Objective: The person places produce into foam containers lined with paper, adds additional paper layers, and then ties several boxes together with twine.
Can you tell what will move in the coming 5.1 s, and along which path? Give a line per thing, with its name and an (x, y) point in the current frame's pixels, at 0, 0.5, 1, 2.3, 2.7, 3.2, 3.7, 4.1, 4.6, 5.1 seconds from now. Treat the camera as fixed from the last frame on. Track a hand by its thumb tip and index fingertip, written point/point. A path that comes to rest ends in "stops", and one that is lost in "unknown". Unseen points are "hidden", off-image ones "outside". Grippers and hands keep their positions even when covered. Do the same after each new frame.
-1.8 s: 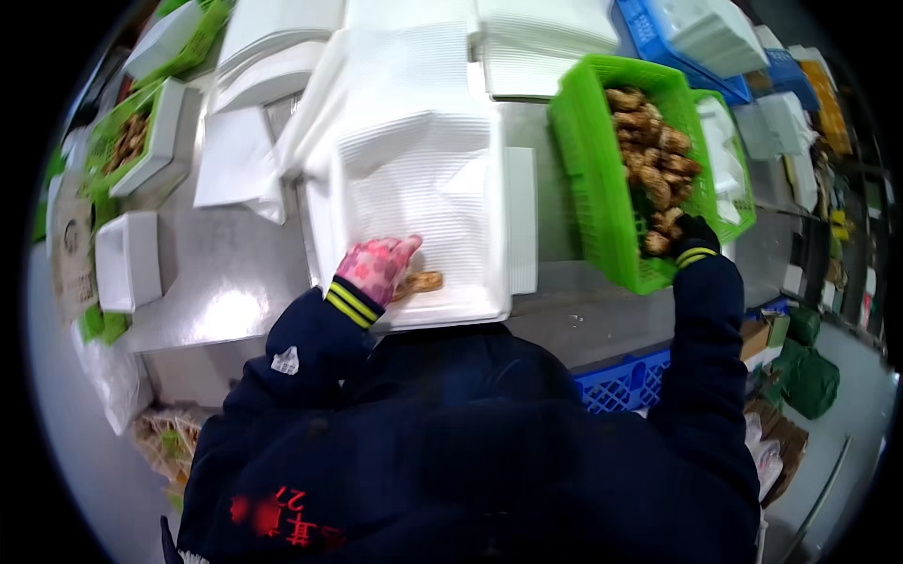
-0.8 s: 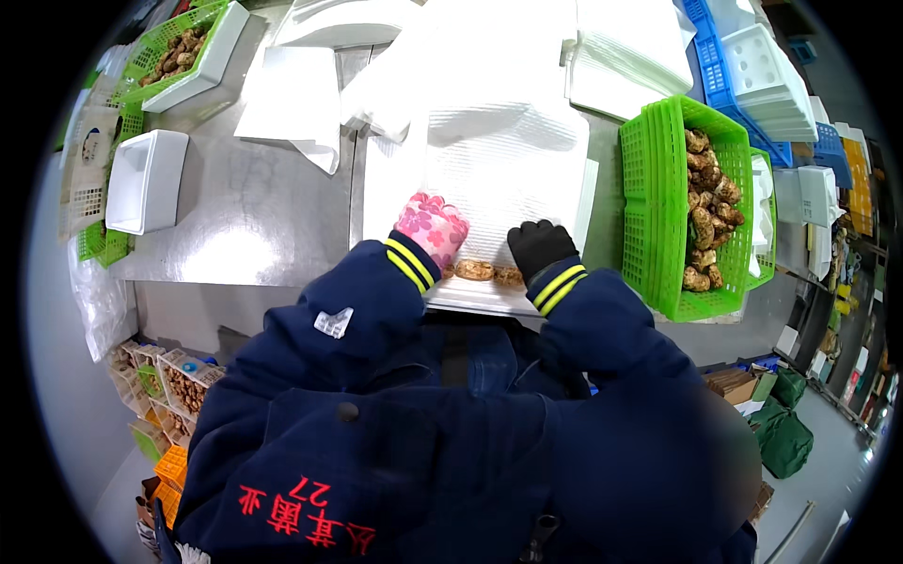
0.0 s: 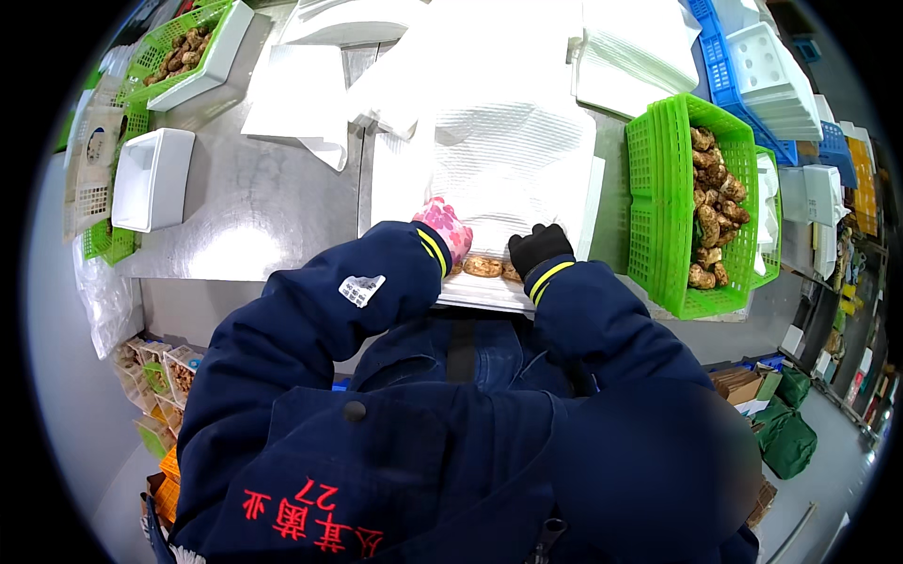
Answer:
small brown mushroom: hidden hidden hidden hidden hidden hidden (618, 222) (566, 228) (499, 237) (439, 247)
left hand: (458, 241)/(457, 236) (458, 246)/(455, 239) (455, 252)/(455, 239) (463, 268)/(476, 255) (445, 271)/(457, 256) (461, 241)/(489, 223) (443, 249)/(451, 213) (444, 254)/(450, 248) (436, 248)/(445, 233) (436, 239)/(449, 222)
right hand: (521, 249)/(524, 251) (523, 251)/(522, 242) (521, 251)/(519, 245) (510, 254)/(505, 246) (518, 271)/(511, 255) (707, 262)/(712, 249) (624, 235)/(635, 214) (515, 265)/(515, 242) (692, 219)/(698, 196) (706, 226)/(717, 211)

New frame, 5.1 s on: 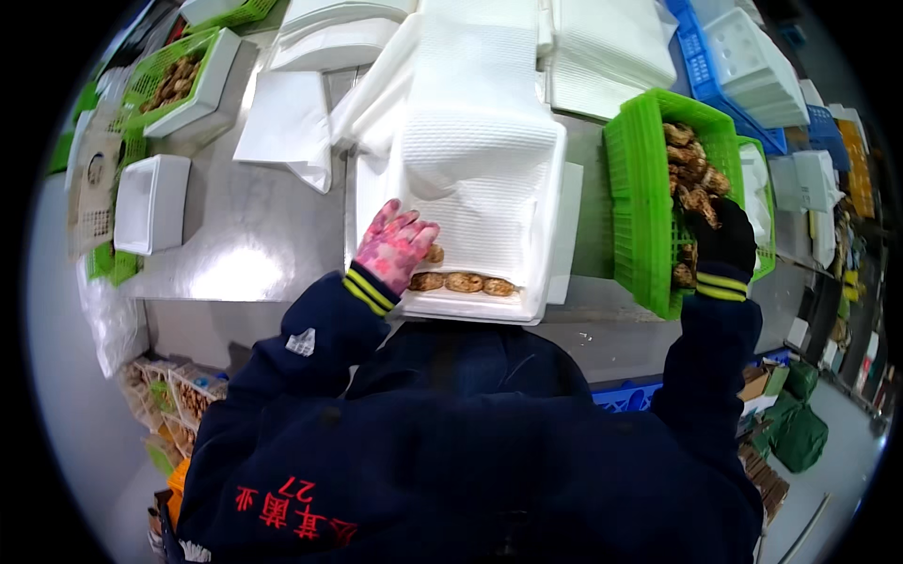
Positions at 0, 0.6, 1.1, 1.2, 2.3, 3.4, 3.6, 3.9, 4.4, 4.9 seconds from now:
white embossed paper liner: (477, 148) (477, 148) (477, 148) (477, 148) (467, 164) (467, 153) (471, 168) (467, 169) (475, 174) (475, 171)
small brown mushroom: (701, 209) (459, 262) stops
left hand: (419, 249)/(431, 232) (424, 254)/(425, 247) (438, 260)/(453, 250) (445, 255)/(457, 239) (422, 204)/(429, 189) (411, 212)/(403, 178) (422, 239)/(406, 195) (413, 249)/(391, 228) (422, 256)/(429, 230) (437, 268)/(443, 251)
right hand: (690, 218)/(700, 202) (487, 273)/(478, 251) (661, 209)/(672, 196) (673, 211)/(684, 198) (523, 197)/(521, 177) (525, 223)/(531, 199) (524, 254)/(531, 218) (514, 255)/(535, 238) (514, 256)/(535, 251) (489, 265)/(479, 240)

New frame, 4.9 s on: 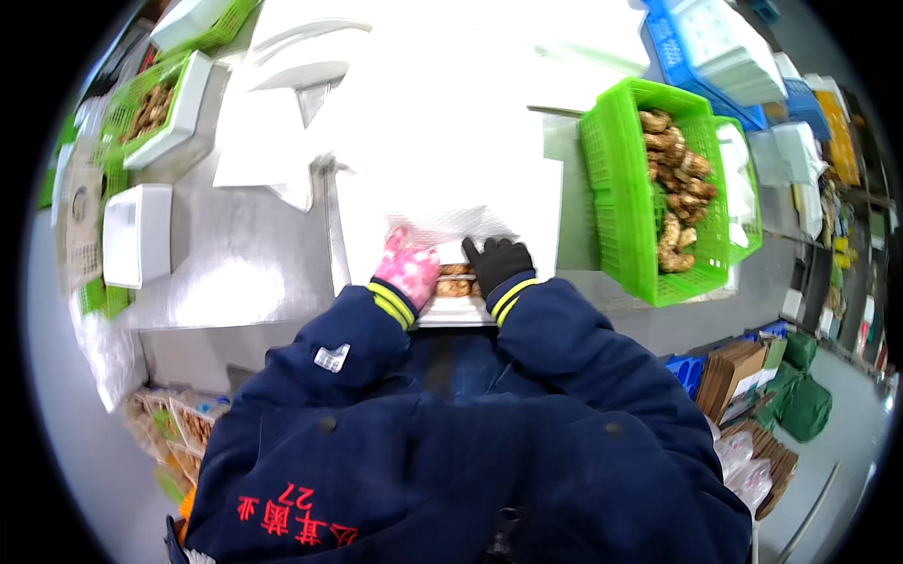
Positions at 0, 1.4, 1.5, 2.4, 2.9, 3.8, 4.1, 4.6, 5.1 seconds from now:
white embossed paper liner: (451, 176) (460, 154) stops
small brown mushroom: hidden hidden hidden hidden hidden (464, 232) (466, 252) stops
left hand: (424, 275)/(429, 258) (396, 271)/(422, 241) (393, 273)/(417, 243) (378, 242)/(383, 220) (404, 263)/(416, 250) (438, 261)/(441, 224) (448, 258)/(460, 239) (444, 257)/(452, 248) (441, 254)/(452, 237)
right hand: (475, 267)/(463, 243) (647, 174)/(651, 161) (644, 173)/(650, 161) (462, 257)/(460, 234) (600, 194)/(602, 181) (461, 252)/(470, 214) (543, 228)/(545, 208) (656, 177)/(663, 158) (648, 172)/(650, 154)

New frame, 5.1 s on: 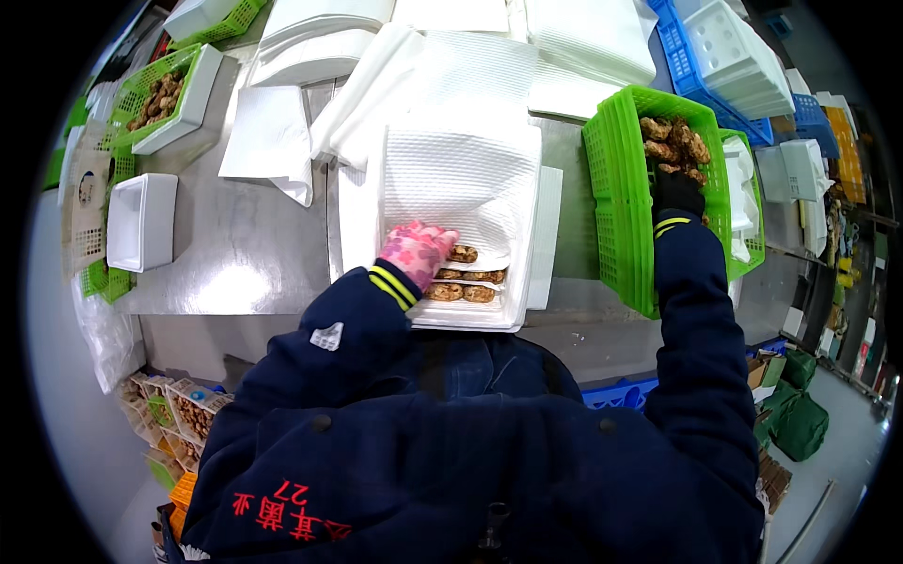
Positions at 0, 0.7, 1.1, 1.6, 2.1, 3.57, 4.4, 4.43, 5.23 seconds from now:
white embossed paper liner: (463, 155) (463, 155) (463, 155) (463, 155) (463, 155) (475, 175) (459, 161) (462, 157) (468, 156)
small brown mushroom: hidden hidden (585, 197) (483, 255) (496, 259) stops
left hand: (438, 252)/(450, 236) (441, 248)/(449, 236) (456, 257)/(462, 241) (456, 260)/(469, 243) (418, 179)/(393, 145) (449, 259)/(462, 236) (419, 259)/(421, 238) (417, 262)/(423, 236) (404, 260)/(429, 229)
right hand: (652, 187)/(656, 169) (652, 179)/(659, 170) (586, 207)/(596, 190) (499, 254)/(497, 247) (528, 187)/(553, 175) (515, 247)/(526, 242) (480, 255)/(475, 231) (486, 249)/(482, 224) (689, 187)/(696, 167)

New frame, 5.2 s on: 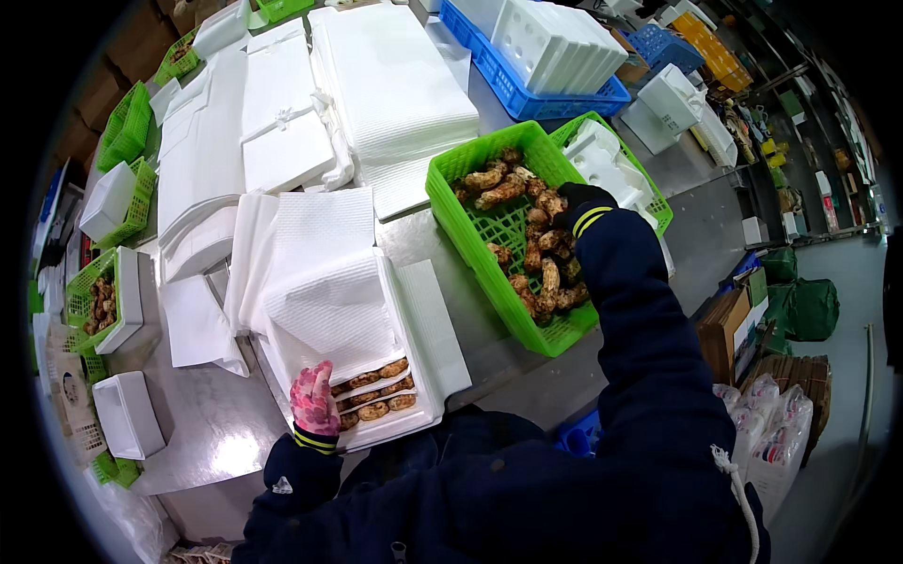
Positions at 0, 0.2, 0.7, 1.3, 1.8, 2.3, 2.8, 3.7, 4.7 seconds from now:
long brown mushroom: (499, 195) (499, 192) (563, 209) (331, 365) (341, 351) (336, 352) (336, 372) stops
left hand: (323, 397)/(328, 366) (319, 397)/(325, 367) (317, 391)/(320, 363) (285, 375)/(277, 358) (335, 358)/(337, 348) (338, 357)/(338, 349) (325, 372)/(327, 360) (316, 370)/(324, 355) (323, 367)/(325, 349)
right hand: (550, 203)/(551, 178) (515, 209)/(509, 184) (551, 236)/(547, 212) (354, 354)/(350, 338) (405, 374)/(392, 363) (471, 374)/(459, 359) (563, 296)/(543, 269) (540, 295)/(532, 282) (539, 284)/(558, 234)

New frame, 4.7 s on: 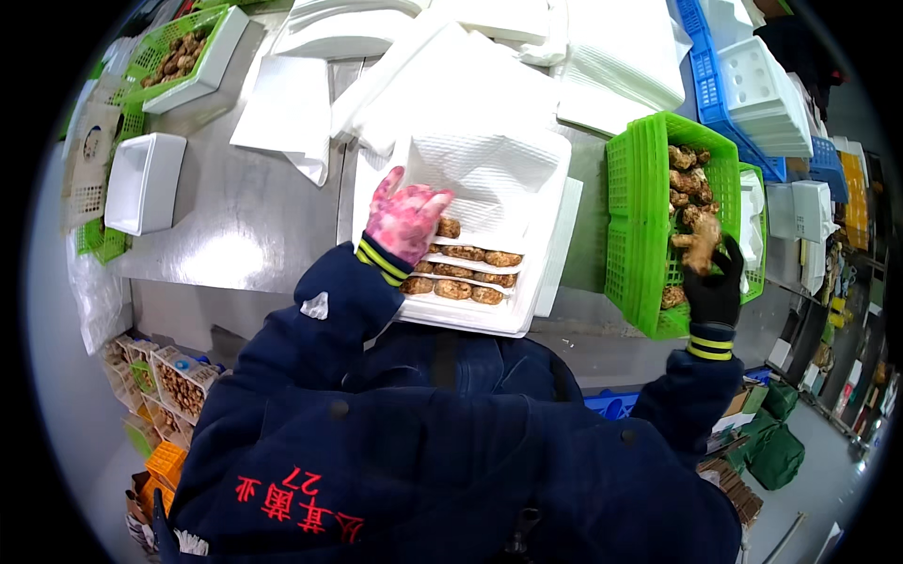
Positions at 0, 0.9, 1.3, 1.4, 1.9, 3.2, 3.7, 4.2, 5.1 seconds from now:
white embossed paper liner: (487, 158) (490, 148) (488, 137) (485, 143) stops
long pale-stemmed mushroom: (700, 243) (488, 234) stops
long brown mushroom: hidden hidden hidden hidden hidden hidden (652, 255) (661, 228) (457, 203)
left hand: (433, 214)/(450, 197) (449, 186)/(454, 181) (446, 196)/(445, 198) (445, 199)/(445, 200) (438, 226)/(458, 203) (404, 210)/(432, 190) (399, 199)/(427, 174) (394, 194)/(413, 168) (435, 203)/(447, 191)
right hand: (677, 271)/(713, 243) (518, 200)/(516, 194) (513, 208)/(513, 207) (510, 219)/(510, 216) (499, 207)/(482, 183) (642, 277)/(647, 256) (644, 273)/(664, 246) (653, 267)/(664, 230) (572, 232)/(571, 215)

